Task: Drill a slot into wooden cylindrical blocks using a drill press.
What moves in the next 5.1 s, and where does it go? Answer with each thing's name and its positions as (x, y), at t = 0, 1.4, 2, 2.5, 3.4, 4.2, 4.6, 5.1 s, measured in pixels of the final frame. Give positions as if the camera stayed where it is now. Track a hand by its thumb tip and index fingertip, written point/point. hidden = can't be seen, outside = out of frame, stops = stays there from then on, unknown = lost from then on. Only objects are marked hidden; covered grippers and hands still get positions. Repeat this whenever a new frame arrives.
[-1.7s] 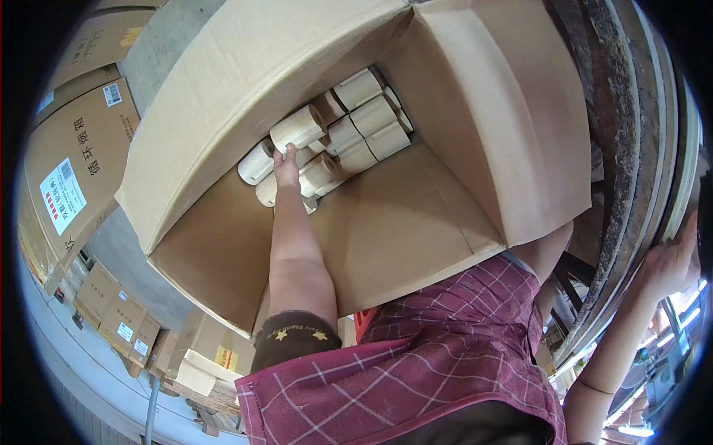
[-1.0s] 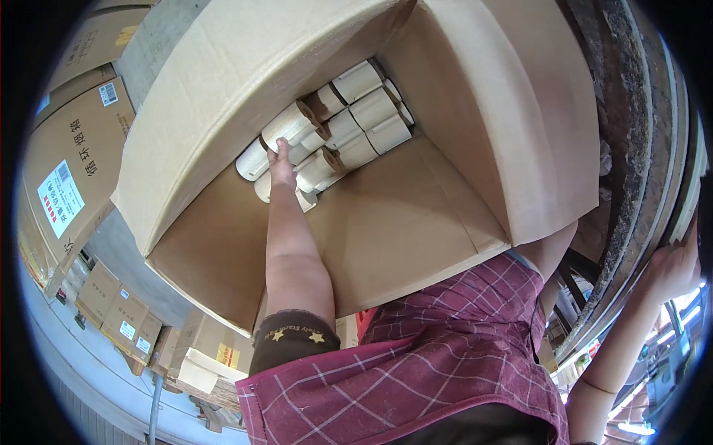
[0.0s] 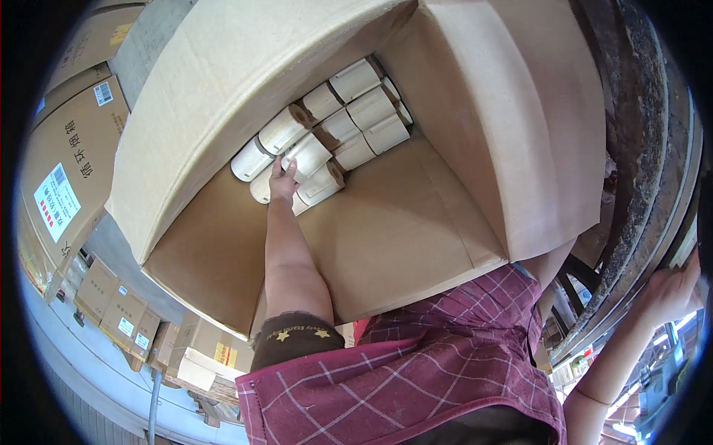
grooved wooden cylinder block: hidden hidden hidden hidden (478, 329) (478, 329) (482, 329) (531, 380)
wooden jig with slotted guide: hidden (691, 185) (690, 200) (599, 347) (606, 350) stops
grooved wooden cylinder block: (306, 157) (290, 157) (319, 216) stops
left hand: (290, 162)/(280, 158) (320, 158)/(314, 137) (275, 235)/(263, 199) (511, 331)/(538, 297) (533, 310)/(544, 291) (519, 315)/(530, 290) (514, 309)/(525, 282) (557, 332)/(574, 314)

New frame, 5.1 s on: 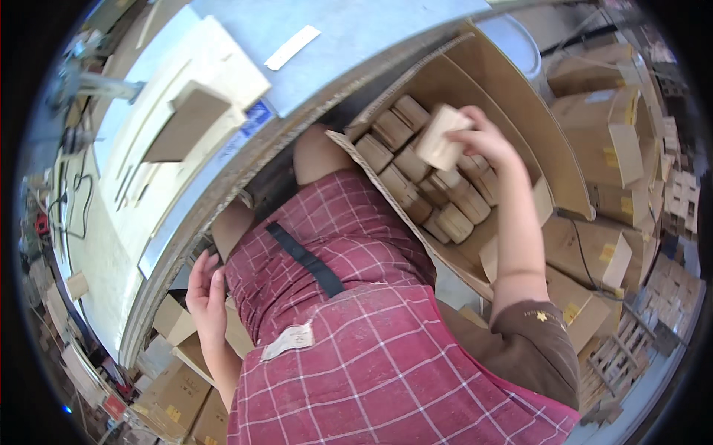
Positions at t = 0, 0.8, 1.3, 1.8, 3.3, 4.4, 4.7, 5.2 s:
grooved wooden cylinder block: (443, 137) (77, 386) (90, 301) (99, 257) (125, 216) (91, 197) (91, 193) (96, 186)
wooden jig with slotted guide: (178, 136) (178, 136) (178, 136) (233, 114) (267, 46) (233, 56) (231, 57) (202, 80)
left hand: (219, 273)/(206, 253) (192, 285)/(135, 283) (144, 265)/(109, 255) (149, 231)/(114, 212) (183, 160)/(125, 158) (161, 153)/(119, 156) stops
right hand: (450, 139)/(455, 117) (167, 245)/(171, 222) (169, 180)/(143, 129) (250, 88)/(243, 66) (266, 40)/(263, 19) (225, 63)/(227, 41) (225, 65)/(228, 43) unknown

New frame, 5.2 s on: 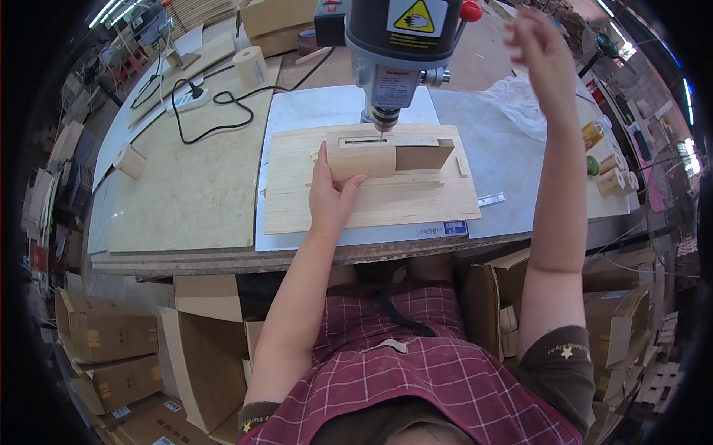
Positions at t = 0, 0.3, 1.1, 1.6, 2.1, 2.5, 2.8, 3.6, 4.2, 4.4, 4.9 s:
grooved wooden cylinder block: (361, 157) (360, 156) (360, 156) (359, 157) (360, 157) (356, 157) (371, 155) (385, 155) stops
wooden jig with slotted guide: (412, 157) (413, 157) (412, 157) (410, 156) (409, 157) (409, 156) (422, 157) (431, 157) (423, 156) (424, 155) (436, 156)
drill press feed lever with red knob: (466, 20) (461, 27) (460, 83) (455, 100) (448, 116) (465, 83) (468, 44) (459, 97) (445, 117) (447, 117) (461, 31)
left hand: (362, 179)/(324, 145) (362, 178)/(325, 144) (363, 178)/(325, 143) (360, 179)/(323, 145) (361, 179)/(324, 145) (358, 178)/(322, 144) (371, 176)/(334, 142) (385, 177)/(345, 141) stops
right hand: (516, 26)/(511, 21) outside/(443, 12) (468, 79)/(479, 97) (456, 120)/(457, 125) (439, 139)/(441, 136) (461, 75)/(471, 89) (459, 1)/(456, 20) (456, 110)/(462, 120) (433, 141)/(437, 137) (435, 141)/(439, 137) outside/(453, 6)

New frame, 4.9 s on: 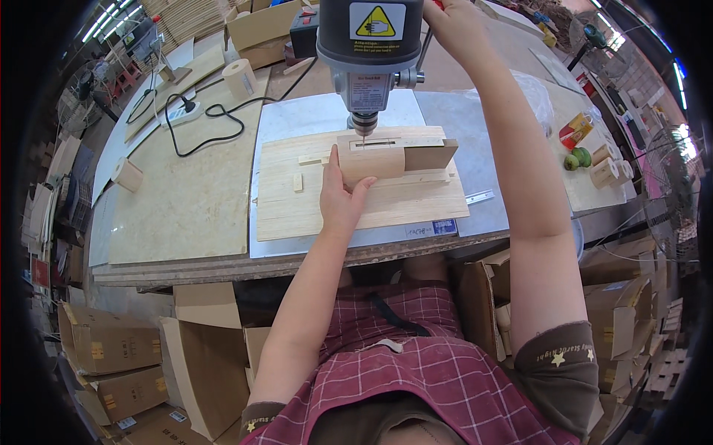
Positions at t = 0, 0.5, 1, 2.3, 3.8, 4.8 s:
grooved wooden cylinder block: (371, 158) (365, 169) (259, 250) (343, 218) (346, 160) (346, 160)
wooden jig with slotted guide: (421, 157) (416, 167) (392, 234) (405, 217) (397, 158) (397, 159)
drill press feed lever with red knob: (429, 31) (431, 20) (431, 20) (431, 20) (431, 20) (424, 96)
left hand: (372, 180)/(334, 147) (352, 196)/(326, 159) (233, 239)/(224, 228) (315, 215)/(312, 192) (352, 182)/(311, 152) (351, 182)/(313, 152)
right hand: outside/(425, 7) (432, 167)/(432, 152) (442, 222)/(442, 203) (429, 213)/(431, 195) outside/(440, 1) (430, 112)/(435, 125)

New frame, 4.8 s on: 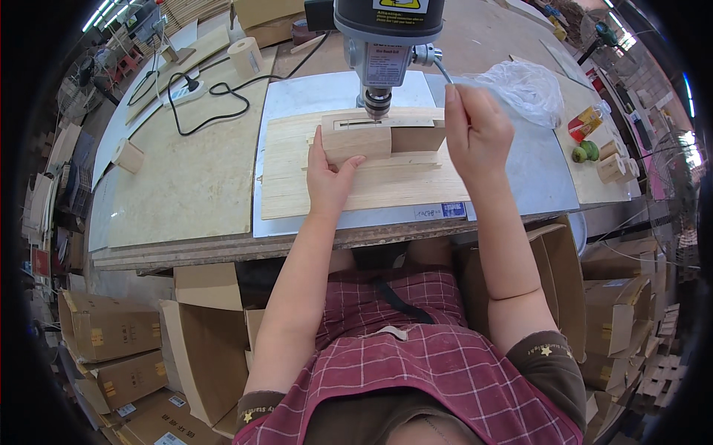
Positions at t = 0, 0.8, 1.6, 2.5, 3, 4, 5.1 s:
grooved wooden cylinder block: (356, 138) (355, 139) (380, 137) (380, 137) (379, 136) (351, 188) (333, 230)
wooden jig with slotted guide: (409, 139) (408, 138) (431, 139) (420, 138) (430, 139) (415, 179) (401, 222)
drill press feed lever with red knob: (444, 73) (448, 68) (453, 41) (440, 97) (446, 65) outside outside
left hand: (361, 160)/(322, 129) (359, 161)/(321, 130) (380, 159)/(342, 128) (382, 159)/(343, 127) (380, 158)/(342, 128) (337, 215)/(308, 171) (280, 229)/(301, 206)
right hand: (448, 90)/(454, 104) (456, 81)/(457, 87) (461, 7)/(465, 24) (429, 120)/(433, 117) (451, 76)/(455, 77) (443, 176)/(447, 164) (424, 216)/(425, 197)

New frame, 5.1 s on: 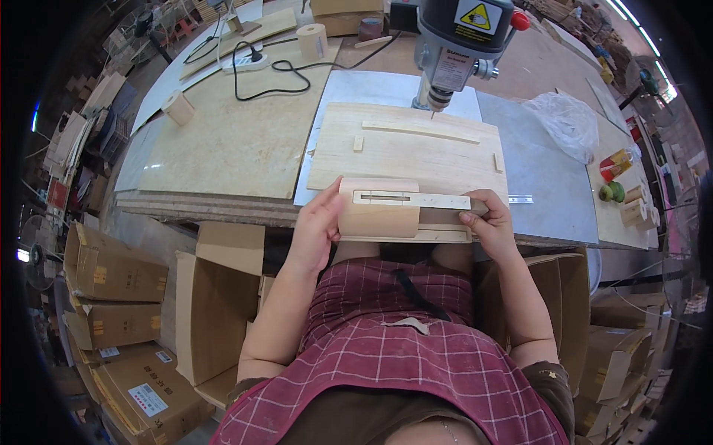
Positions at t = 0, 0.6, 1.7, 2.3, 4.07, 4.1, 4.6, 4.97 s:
grooved wooden cylinder block: (378, 208) (426, 140) (410, 136) (408, 135) (419, 138) (420, 137) (427, 139) (427, 139)
wooden jig with slotted guide: (438, 217) (471, 156) (459, 145) (456, 146) (466, 148) stops
drill press feed lever with red knob: (516, 28) (516, 28) (514, 32) (505, 77) (504, 48) (503, 48) (510, 70) (501, 89)
left hand: (329, 196)/(351, 182) (417, 152)/(393, 124) (407, 156)/(377, 120) (405, 157)/(377, 120) (413, 157)/(387, 122) (417, 157)/(390, 121) (422, 159)/(396, 124) (423, 159)/(396, 124)
right hand: (459, 216)/(463, 199) (485, 161)/(495, 149) outside/(518, 9) (512, 76)/(522, 95) (505, 3)/(503, 15) (506, 3)/(505, 16) (515, 55)/(519, 63) (498, 104)/(502, 112)

